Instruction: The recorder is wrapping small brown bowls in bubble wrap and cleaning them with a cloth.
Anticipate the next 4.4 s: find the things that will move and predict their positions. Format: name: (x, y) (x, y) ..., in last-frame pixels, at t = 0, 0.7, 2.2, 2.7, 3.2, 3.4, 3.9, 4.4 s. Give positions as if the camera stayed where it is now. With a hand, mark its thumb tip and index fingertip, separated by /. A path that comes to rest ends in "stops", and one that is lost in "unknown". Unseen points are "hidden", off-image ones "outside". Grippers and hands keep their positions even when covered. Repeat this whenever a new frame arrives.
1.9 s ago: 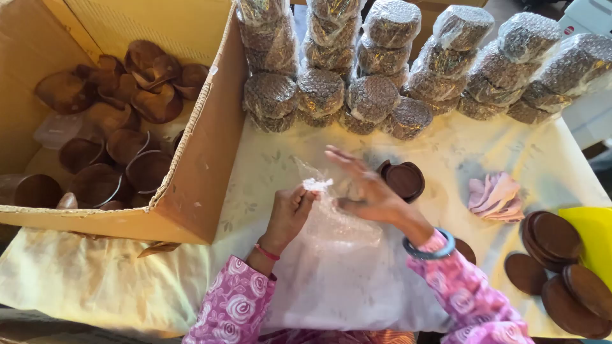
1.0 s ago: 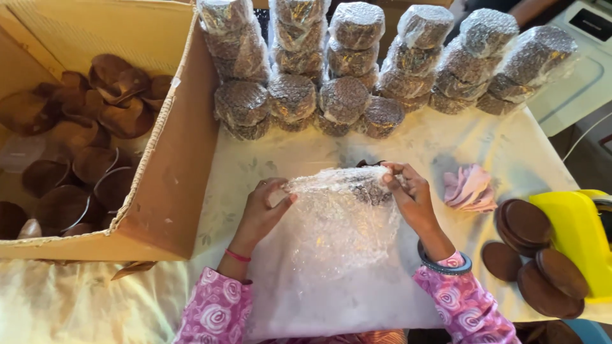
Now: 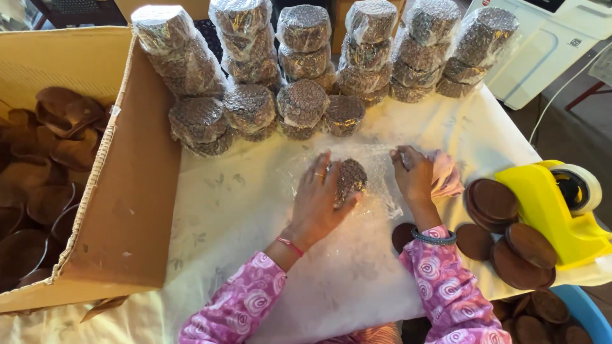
clear bubble wrap sheet: (346, 186) (345, 180) (342, 190) (344, 186) (343, 187) (344, 187) (342, 188) (331, 193)
round brown wooden bowl holding discs: (344, 182) (337, 182) (347, 185) (343, 184) (342, 186) (344, 188) (342, 187) (331, 187)
left hand: (356, 192)/(336, 159) (324, 210)/(310, 158) (360, 192)/(345, 155) (355, 206)/(339, 157) (337, 214)/(323, 156) (338, 216)/(327, 165) (335, 214)/(329, 168) (323, 194)/(318, 178)
right hand: (392, 151)/(398, 150) (400, 149)/(404, 137) (378, 203)/(376, 196) (358, 172)/(351, 157) (355, 209)/(351, 159) (354, 217)/(351, 159) (356, 213)/(349, 167) (349, 185)/(344, 171)

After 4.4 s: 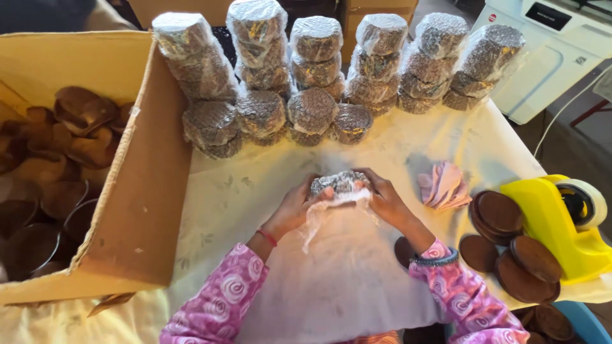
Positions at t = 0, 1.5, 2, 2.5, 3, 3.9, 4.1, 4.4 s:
clear bubble wrap sheet: (338, 194) (323, 200) (317, 201) (353, 196) (360, 195) (337, 201) stops
round brown wooden bowl holding discs: (339, 188) (330, 193) (327, 196) (331, 196) (331, 196) (332, 201) stops
flat brown wooden disc: (410, 252) (447, 239) stops
left hand: (331, 195)/(327, 179) (269, 193)/(268, 183) (262, 192)/(265, 185) (288, 175)/(288, 154) (320, 167)/(329, 156) (328, 204)/(328, 185) (329, 201)/(324, 178) (327, 200)/(321, 182)
right hand: (357, 187)/(353, 173) (440, 253)/(438, 229) (318, 223)/(320, 178) (408, 166)/(400, 166) (405, 167)/(396, 169) (354, 204)/(340, 182) (352, 204)/(340, 183) (351, 206)/(337, 186)

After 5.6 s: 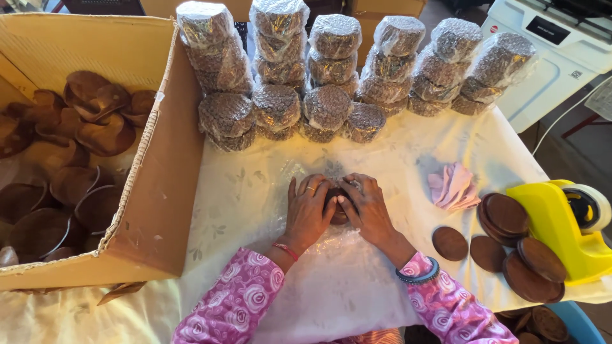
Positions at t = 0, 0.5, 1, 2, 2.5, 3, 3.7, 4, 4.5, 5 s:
clear bubble wrap sheet: (335, 208) (333, 204) (334, 205) (323, 200) (352, 202) (337, 205) (351, 211) (350, 205) (343, 208) (345, 210)
round brown wooden bowl holding discs: (336, 204) (337, 204) (336, 206) (338, 203) (349, 202) (339, 206) (347, 214) (345, 209) (341, 214) (343, 214)
left hand: (335, 200)/(329, 184) (342, 204)/(332, 181) (345, 209)/(332, 186) (301, 174)/(295, 171) (343, 196)/(347, 190) (311, 232)/(301, 213) (350, 199)/(351, 185) (343, 190)/(344, 171) (331, 190)/(326, 172) (336, 193)/(342, 178)
right hand: (342, 199)/(342, 181) (345, 199)/(347, 180) (346, 201)/(343, 187) (348, 200)/(336, 187) (354, 195)/(364, 163) (353, 212)/(344, 197) (360, 209)/(348, 193) (344, 223)/(344, 187) (350, 202)/(344, 191) (346, 206)/(348, 195)

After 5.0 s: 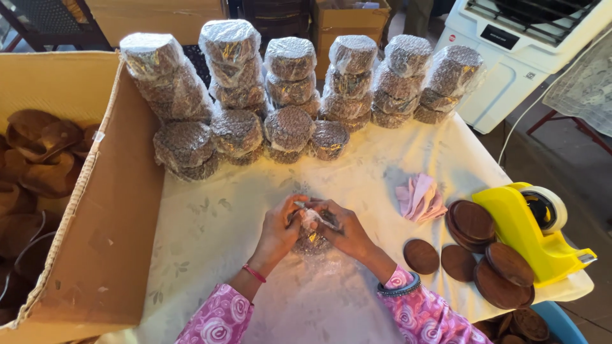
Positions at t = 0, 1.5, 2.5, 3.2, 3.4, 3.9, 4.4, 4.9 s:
clear bubble wrap sheet: (311, 229) (319, 232) (318, 226) (325, 226) (325, 225) (315, 224) (322, 224) (328, 225)
left hand: (301, 212)/(306, 197) (309, 225)/(317, 214) (311, 227)/(317, 218) (317, 229)/(312, 222) (318, 228)/(313, 222) (316, 226)/(305, 203) (316, 228)/(311, 221) (317, 230)/(312, 224)
right hand: (311, 225)/(313, 214) (325, 215)/(325, 203) (335, 252)/(335, 244) (330, 210)/(328, 194) (329, 215)/(331, 189) (319, 214)/(319, 202) (351, 221)/(344, 195) (393, 215)/(391, 206)

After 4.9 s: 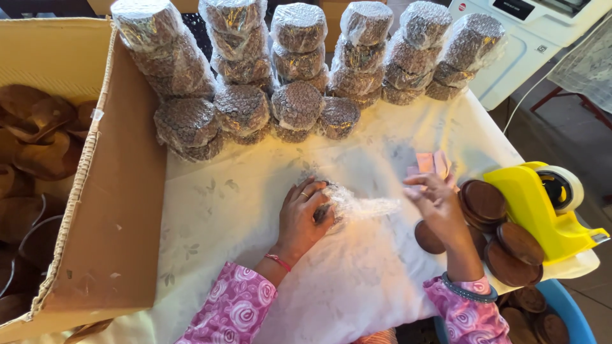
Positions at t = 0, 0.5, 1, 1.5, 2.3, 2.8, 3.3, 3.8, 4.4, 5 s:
clear bubble wrap sheet: (342, 204) (340, 201) (337, 197) (325, 199) (329, 194) (327, 194) (321, 196) (318, 196) (319, 195) (318, 209)
left hand: (331, 209)/(326, 202) (331, 208)/(326, 200) (332, 208)/(326, 200) (330, 210)/(326, 195) (329, 211)/(325, 194) (317, 204)/(322, 188) (327, 219)/(316, 199) (322, 206)/(313, 189) (322, 206)/(321, 187) (316, 216)/(325, 200)
right hand: (409, 193)/(406, 183) (366, 199)/(359, 186) (355, 192)/(355, 183) (337, 197)/(328, 185) (350, 171)/(340, 160) (339, 188)/(336, 175) (333, 196)/(329, 186) (333, 202)/(327, 189) (335, 226)/(329, 175) (325, 242)/(322, 174)

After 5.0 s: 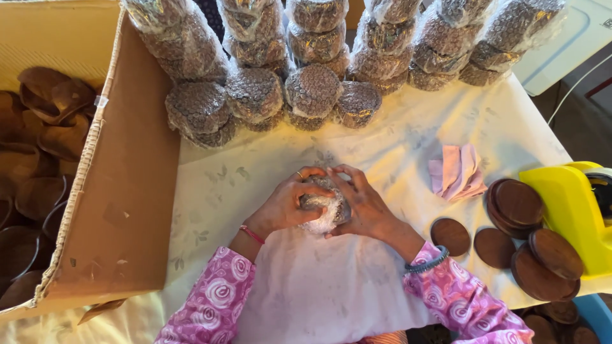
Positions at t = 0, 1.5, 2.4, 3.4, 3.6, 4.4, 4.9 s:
clear bubble wrap sheet: (323, 205) (322, 205) (324, 205) (324, 189) stops
left hand: (321, 213)/(331, 196) (322, 207)/(311, 183) (322, 201)/(309, 177) (333, 204)/(302, 158) (335, 200)/(312, 168) (332, 198)/(305, 170) (331, 198)/(307, 164)
right hand: (329, 239)/(330, 169) (323, 214)/(328, 171) (330, 192)/(326, 173) (340, 185)/(343, 167) (342, 186)/(333, 168) (340, 183)/(336, 165) (324, 180)/(327, 164)

